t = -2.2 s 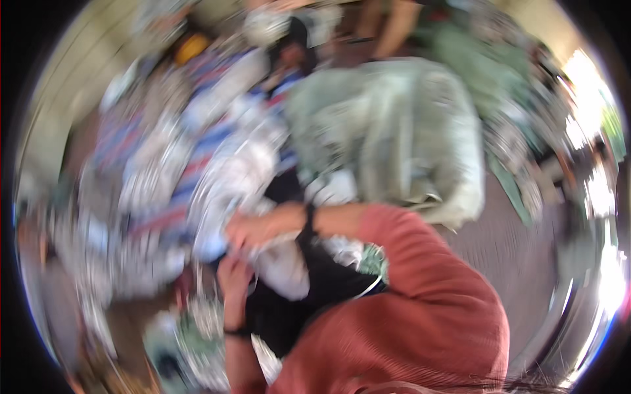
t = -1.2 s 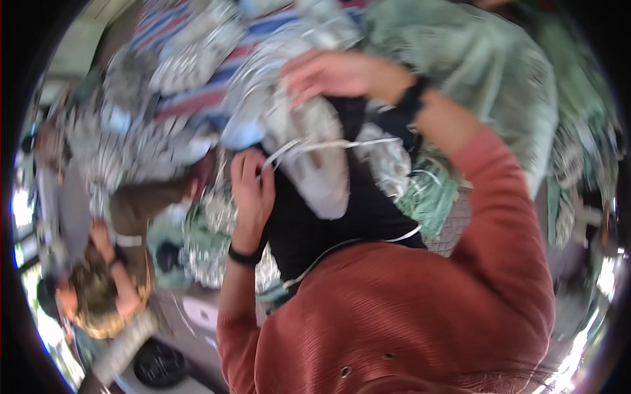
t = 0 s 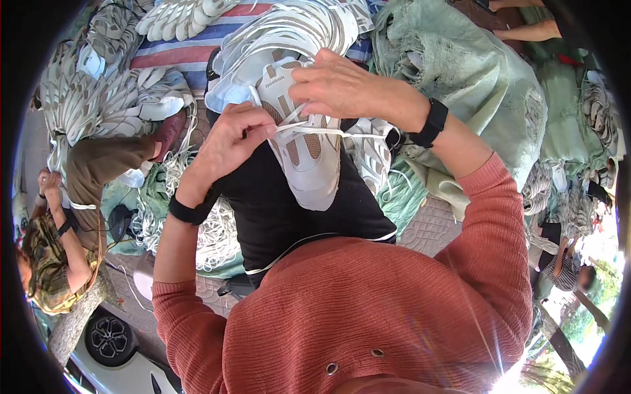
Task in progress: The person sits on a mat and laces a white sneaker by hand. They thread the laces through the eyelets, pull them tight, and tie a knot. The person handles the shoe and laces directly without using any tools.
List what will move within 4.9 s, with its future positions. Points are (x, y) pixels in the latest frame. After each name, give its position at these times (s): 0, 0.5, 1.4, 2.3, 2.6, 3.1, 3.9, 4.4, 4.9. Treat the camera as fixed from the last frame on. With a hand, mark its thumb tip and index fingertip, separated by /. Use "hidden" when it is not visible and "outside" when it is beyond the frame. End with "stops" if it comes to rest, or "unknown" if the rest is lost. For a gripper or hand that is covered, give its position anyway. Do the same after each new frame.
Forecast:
white and tan sneaker upper: (304, 141) (305, 132) (297, 127) (312, 139) (319, 147) (321, 143) (315, 140) (309, 138) (306, 138)
white shoelace: (301, 128) (300, 124) (351, 98) (302, 128) (319, 129) (320, 130) (314, 126) (307, 125) (305, 127)
left hand: (273, 129)/(269, 131) (270, 125)/(276, 108) (266, 100)/(259, 101) (232, 135)/(235, 183) (303, 95)/(310, 86) (310, 87)/(313, 102) (303, 98)/(305, 112) (289, 99)/(286, 103) (297, 120)/(302, 111)
right hand: (307, 110)/(308, 100) (338, 49)/(347, 44) (501, 72)/(499, 72) (349, 99)/(340, 105) (333, 103)/(322, 113) (336, 106)/(331, 121) (330, 110)/(321, 110) (323, 110)/(320, 114) (322, 122)/(320, 121)

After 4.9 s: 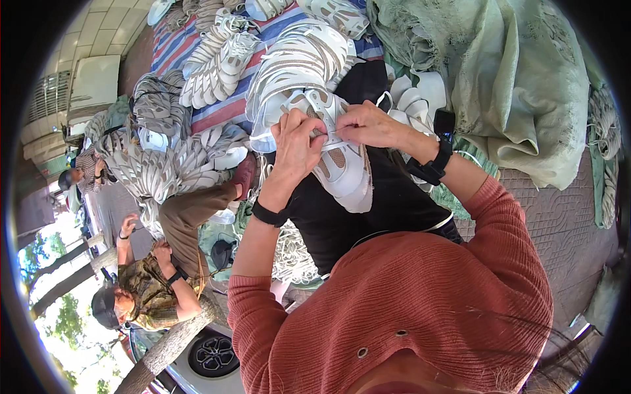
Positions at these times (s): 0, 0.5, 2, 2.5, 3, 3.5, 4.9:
white shoelace: (331, 144) (338, 145) (338, 131) (329, 140) (314, 142) (258, 148) (312, 145)
left hand: (322, 140)/(322, 132) (333, 139)/(335, 128) (123, 222)/(123, 219) (320, 143)/(309, 129) (284, 137)/(281, 138) (151, 199)/(158, 198) (292, 153)/(293, 151)
right hand: (343, 135)/(343, 133) (351, 132)/(353, 139) (342, 116)/(338, 112) (338, 120)/(335, 116) (331, 124)/(322, 121) (307, 162)/(298, 156) (305, 136)/(299, 133)

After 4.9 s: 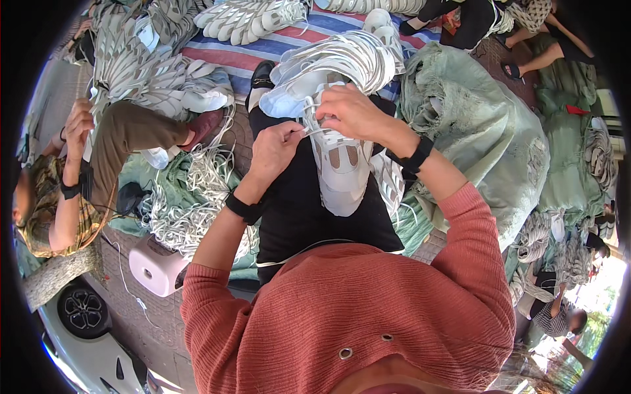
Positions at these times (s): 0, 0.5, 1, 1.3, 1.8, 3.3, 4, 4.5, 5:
white shoelace: (325, 135) (326, 141) (327, 140) (323, 138) (340, 132) (336, 137) (339, 134) (354, 131) (332, 133)
left hand: (302, 130)/(301, 129) (309, 139)/(309, 138) (311, 131)/(305, 134) (308, 132)/(304, 136) (305, 135)/(304, 129) (316, 130)/(319, 121) (315, 134)/(317, 120) (344, 118)/(346, 107) (177, 156)/(173, 164)
right hand: (327, 124)/(324, 118) (329, 132)/(325, 125) (325, 133)/(321, 126) (320, 132)/(316, 132) (384, 70)/(376, 75) (342, 131)/(348, 122) (341, 101)/(350, 106) (399, 91)/(391, 75) (395, 120)/(398, 121)

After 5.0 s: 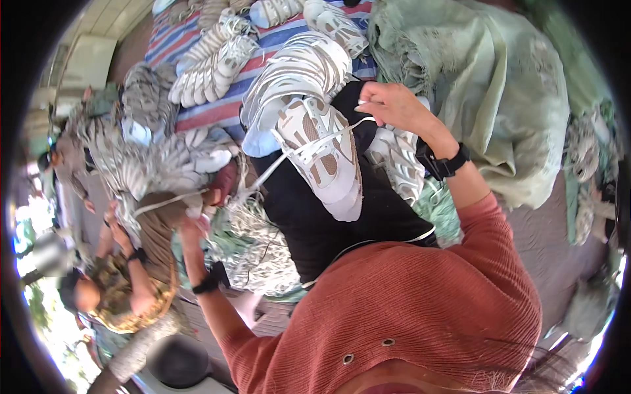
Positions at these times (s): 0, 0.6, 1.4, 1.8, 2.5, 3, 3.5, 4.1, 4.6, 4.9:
white shoelace: (314, 148) (322, 139) (324, 143) (326, 144) (328, 146) (330, 146) (317, 152) stops
left hand: (204, 219)/(204, 226) (311, 120)/(318, 129) (313, 139)/(311, 129) (316, 141)/(318, 127) (321, 142)/(324, 128) (310, 134)/(316, 128) (60, 240)/(62, 250) (280, 150)/(275, 143) (307, 164)/(303, 159) (304, 148)/(300, 142)
right hand: (359, 108)/(365, 106) (345, 116)/(346, 114) (336, 135)/(336, 134) (337, 134)/(338, 137) (337, 134)/(336, 130) (328, 134)/(327, 120) (328, 128)/(328, 124) (337, 118)/(319, 119) (339, 126)/(326, 127) (330, 141)/(323, 138)

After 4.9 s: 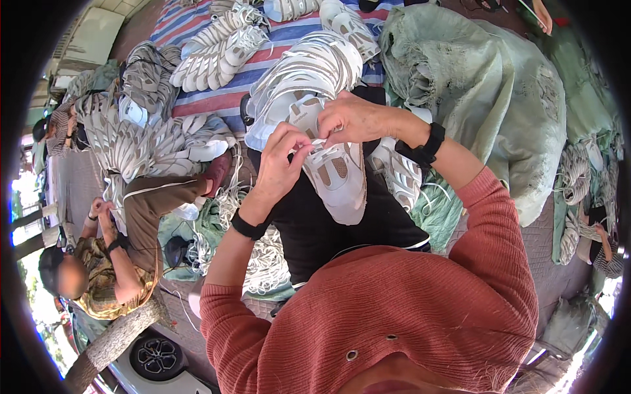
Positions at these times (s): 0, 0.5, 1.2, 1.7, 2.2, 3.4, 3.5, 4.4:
left hand: (309, 147)/(306, 142) (310, 150)/(311, 140) (305, 146)/(305, 136) (305, 144)/(299, 141) (257, 148)/(244, 167) (142, 270)/(141, 265) (146, 270)/(145, 265) (292, 152)/(290, 150)
right hand: (335, 143)/(329, 140) (340, 129)/(336, 126) (341, 132)/(337, 128) (343, 118)/(343, 116) (345, 129)/(346, 125) (494, 33)/(500, 38) (502, 42)/(506, 46) (309, 121)/(302, 124)

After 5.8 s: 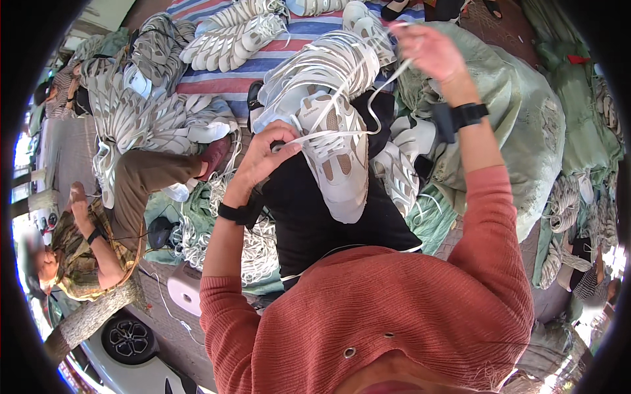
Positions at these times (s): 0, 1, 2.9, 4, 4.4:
left hand: (301, 148)/(296, 146) (246, 123)/(252, 119) (206, 89)/(200, 89) (96, 147)/(97, 151) (109, 123)/(109, 127)
right hand: (423, 33)/(412, 30) (363, 118)/(360, 129) (355, 127)/(357, 118) (350, 130)/(354, 127) (345, 126)/(340, 124)

